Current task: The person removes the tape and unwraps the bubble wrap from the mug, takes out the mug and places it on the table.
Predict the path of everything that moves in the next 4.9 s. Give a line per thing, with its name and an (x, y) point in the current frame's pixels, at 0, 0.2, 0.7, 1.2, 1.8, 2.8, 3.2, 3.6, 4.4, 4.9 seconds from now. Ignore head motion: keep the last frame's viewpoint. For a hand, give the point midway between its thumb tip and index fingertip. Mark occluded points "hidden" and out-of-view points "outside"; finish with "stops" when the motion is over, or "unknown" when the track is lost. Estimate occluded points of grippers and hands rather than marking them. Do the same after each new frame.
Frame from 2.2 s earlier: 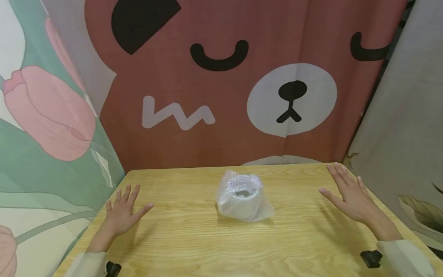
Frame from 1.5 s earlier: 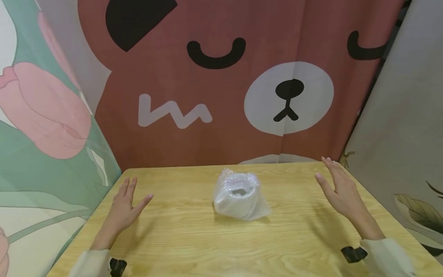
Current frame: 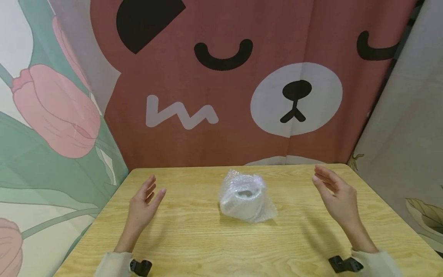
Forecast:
left hand: (161, 184) (164, 184) (170, 185) (176, 183) (183, 181) (195, 180) (203, 180) (208, 181) (218, 180) (222, 178)
right hand: (317, 173) (313, 174) (303, 175) (294, 174) (285, 176) (273, 180) (269, 181) (264, 180) (258, 179) (252, 178)

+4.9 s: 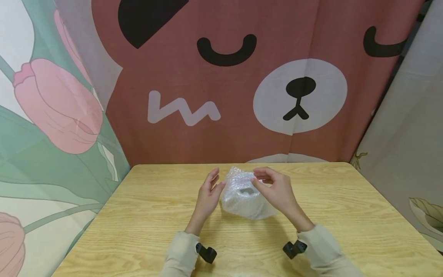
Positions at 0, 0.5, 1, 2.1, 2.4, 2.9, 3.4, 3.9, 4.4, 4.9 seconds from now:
left hand: (224, 176) (224, 176) (229, 180) stops
right hand: (254, 176) (248, 174) (246, 172) (238, 177) (237, 179) (237, 182) (239, 182) (241, 182) stops

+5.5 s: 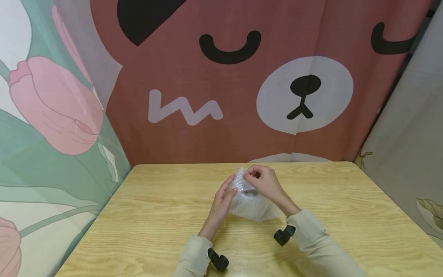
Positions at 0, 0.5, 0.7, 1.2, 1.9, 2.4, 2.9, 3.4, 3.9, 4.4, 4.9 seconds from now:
right hand: (246, 178) (249, 175) (249, 174) (253, 173) (263, 172) (266, 173) (269, 175) (271, 176) (272, 174) stops

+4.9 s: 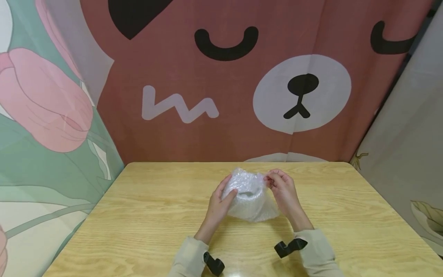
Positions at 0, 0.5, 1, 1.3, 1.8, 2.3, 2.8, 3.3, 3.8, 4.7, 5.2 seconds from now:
right hand: (271, 175) (271, 174) (268, 174) (265, 176) (263, 182) (270, 179) (273, 177) (277, 175) (280, 174) (288, 176) (290, 178)

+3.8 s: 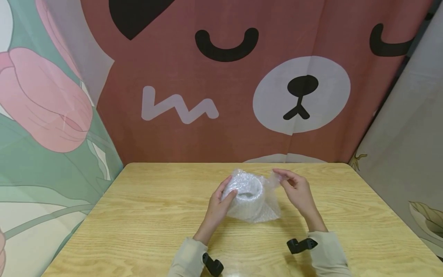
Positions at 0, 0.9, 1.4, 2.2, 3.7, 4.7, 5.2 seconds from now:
left hand: (236, 183) (236, 184) (235, 184) (235, 183) (241, 185) (247, 185) (247, 185)
right hand: (280, 175) (288, 177) (290, 178) (290, 182) (287, 171) (262, 187) (260, 189)

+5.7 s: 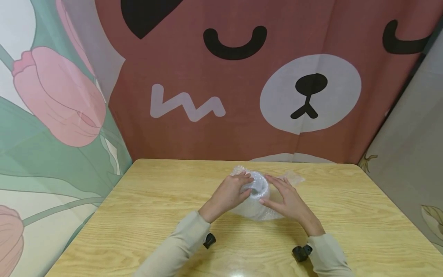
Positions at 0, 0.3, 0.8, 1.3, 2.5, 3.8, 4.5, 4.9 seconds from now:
left hand: (255, 185) (255, 185) (255, 184) (255, 184) (250, 178) (249, 175) (244, 171) (241, 170)

